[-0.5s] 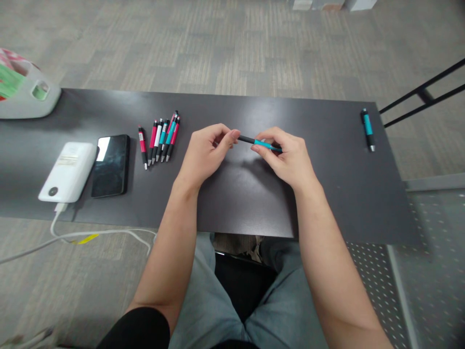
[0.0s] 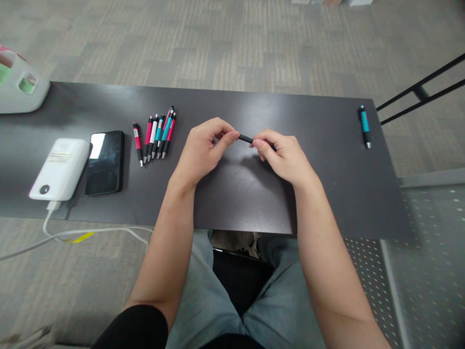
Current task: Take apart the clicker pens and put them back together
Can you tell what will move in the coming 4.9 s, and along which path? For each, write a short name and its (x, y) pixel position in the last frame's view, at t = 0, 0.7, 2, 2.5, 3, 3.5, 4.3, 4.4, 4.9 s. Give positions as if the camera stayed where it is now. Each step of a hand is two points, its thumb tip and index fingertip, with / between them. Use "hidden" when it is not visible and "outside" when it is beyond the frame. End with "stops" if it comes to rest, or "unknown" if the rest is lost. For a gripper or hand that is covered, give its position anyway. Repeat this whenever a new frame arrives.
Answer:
teal clicker pen: (262, 144) (261, 142) (292, 133) (278, 133) (340, 128) (329, 123) (345, 127) (342, 129) (340, 130)
left hand: (249, 131)/(234, 143) (251, 127)/(227, 149) (142, 76)/(211, 102) (169, 77)/(219, 103) (190, 98)/(189, 113) (224, 129)/(220, 134) (228, 133)/(224, 135) stops
right hand: (246, 142)/(250, 149) (244, 142)/(248, 148) (286, 114)/(283, 127) (284, 108)/(271, 128) (450, 82)/(349, 139) (386, 80)/(335, 105) (335, 119)/(345, 120) (332, 120)/(341, 124) (331, 127)/(350, 130)

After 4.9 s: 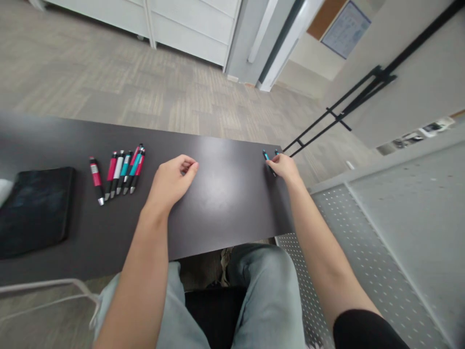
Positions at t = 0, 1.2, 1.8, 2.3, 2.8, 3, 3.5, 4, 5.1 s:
teal clicker pen: (134, 169) (141, 148) (232, 173) (238, 165) (224, 169) (222, 172) (218, 168) (227, 170) (232, 172)
small metal pen tip: hidden hidden (222, 198) (215, 175) (208, 152) (207, 153) hidden hidden hidden
black pen grip section: hidden hidden (225, 189) (224, 168) (214, 160) (212, 161) (207, 161) (216, 164) (220, 170)
left hand: (199, 167)/(197, 169) (147, 154)/(141, 159) (244, 173)/(227, 177) (238, 172)/(224, 170) (212, 147)/(214, 153) (213, 148)/(212, 152) (201, 145)/(204, 153) (218, 152)/(212, 157) (204, 181)/(200, 178)
right hand: (265, 161)/(275, 163) (224, 171)/(230, 172) (229, 162)/(230, 150) (242, 154)/(245, 156) (219, 169)/(216, 180) (219, 169)/(216, 185) (210, 170)/(211, 176) (216, 170)/(218, 165) (225, 174)/(221, 175)

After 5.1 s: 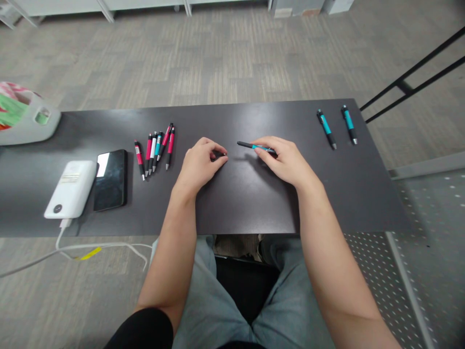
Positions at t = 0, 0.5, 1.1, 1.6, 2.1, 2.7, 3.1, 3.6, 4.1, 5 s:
teal clicker pen: (259, 147) (245, 156) (241, 141) (247, 146) (249, 146) (259, 143) (262, 144) stops
black pen grip section: (245, 144) (233, 137) (226, 132) (227, 135) (228, 139) (227, 136) (223, 139) (228, 146) (219, 143) (232, 154)
left hand: (230, 158)/(225, 156) (240, 134)/(242, 132) (242, 128)/(230, 134) (246, 133)/(232, 138) (247, 131)/(230, 140) (234, 125)/(220, 136) (236, 138)/(220, 138) (231, 151)/(238, 141) (228, 147)/(230, 136) (232, 165)/(237, 146)
right hand: (251, 150)/(248, 152) (238, 143)/(237, 167) (233, 146)/(235, 149) (235, 148)/(237, 145) (230, 150)/(236, 146) (241, 145)/(243, 139) (241, 145)/(247, 143) (242, 143)/(248, 145) (244, 145)/(249, 148) (246, 137)/(249, 147)

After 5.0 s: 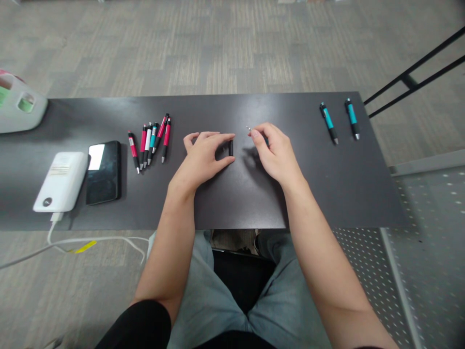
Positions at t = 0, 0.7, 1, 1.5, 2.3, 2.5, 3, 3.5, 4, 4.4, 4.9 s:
teal clicker pen: (264, 140) (265, 139) (266, 139) (266, 138) (267, 136) (266, 138) (259, 143) (255, 143) (250, 147) stops
small pen spring: (250, 129) (246, 134) (242, 142) (230, 128) (237, 148) stops
white ink refill: hidden hidden hidden (248, 131) (259, 129) (258, 130) (250, 139) (246, 139) (240, 144) stops
left hand: (230, 159)/(237, 140) (238, 155)/(237, 133) (240, 141)/(237, 142) (229, 125)/(226, 131) (245, 151)/(241, 143) (246, 154)/(245, 147) (245, 154)/(243, 137) (223, 153)/(215, 136) (226, 158)/(221, 141) (232, 159)/(231, 143) (237, 160)/(235, 147)
right hand: (247, 129)/(249, 140) (246, 130)/(245, 145) (234, 145)/(239, 152) (247, 133)/(252, 143) (244, 134)/(253, 140) (243, 137)/(252, 143) (238, 145)/(245, 151) (243, 146)/(244, 149) (238, 154)/(235, 149) (238, 152)/(234, 149) (237, 151)/(238, 147)

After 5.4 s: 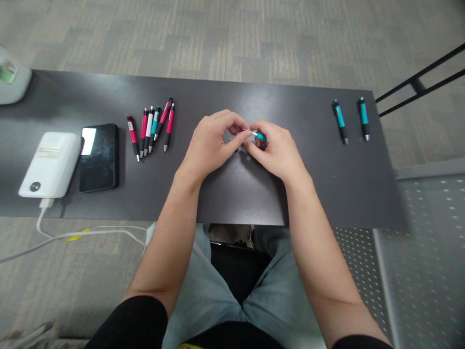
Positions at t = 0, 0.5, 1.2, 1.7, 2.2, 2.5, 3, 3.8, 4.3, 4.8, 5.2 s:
teal clicker pen: (260, 137) (278, 130) (263, 139) (262, 143) (267, 131) (259, 140) (274, 131) (267, 134) (271, 129) (262, 139) (261, 140)
left hand: (249, 132)/(245, 135) (247, 132)/(241, 134) (230, 136)/(230, 131) (236, 148)/(232, 132) (254, 143)/(247, 130) (254, 142)/(254, 139) (243, 120)/(236, 124) (243, 121)/(233, 127) (242, 120)/(232, 126) (242, 121)/(232, 128) (236, 126)/(231, 130)
right hand: (248, 142)/(243, 138) (257, 122)/(256, 119) (250, 142)/(243, 129) (240, 149)/(241, 137) (245, 144)/(247, 124) (241, 148)/(240, 127) (261, 129)/(271, 130) (253, 140)/(253, 142) (252, 134)/(260, 120) (250, 143)/(254, 126) (251, 141)/(256, 125)

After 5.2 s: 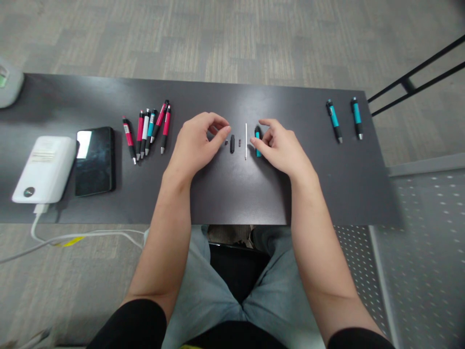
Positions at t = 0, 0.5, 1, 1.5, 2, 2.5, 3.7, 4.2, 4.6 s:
teal clicker pen: (258, 141) (257, 141) (258, 142) (272, 121) (309, 105) (302, 106) (269, 136) (270, 125) (272, 128)
white ink refill: (246, 141) (246, 141) (246, 141) (255, 142) (267, 152) (245, 107) (237, 102) (238, 117) (240, 116)
left hand: (232, 128)/(227, 131) (234, 157)/(235, 137) (240, 159)/(242, 142) (252, 158)/(243, 155) (247, 152)/(243, 155) (224, 120)/(224, 121) (223, 116)/(222, 113) (219, 105)/(221, 111) (221, 105)/(219, 114)
right hand: (248, 142)/(252, 126) (252, 159)/(252, 124) (252, 161)/(249, 129) (260, 125)/(268, 110) (355, 71)/(296, 110) (304, 93)/(281, 99) (250, 133)/(246, 130) (255, 127)/(257, 129) (258, 128)/(259, 128)

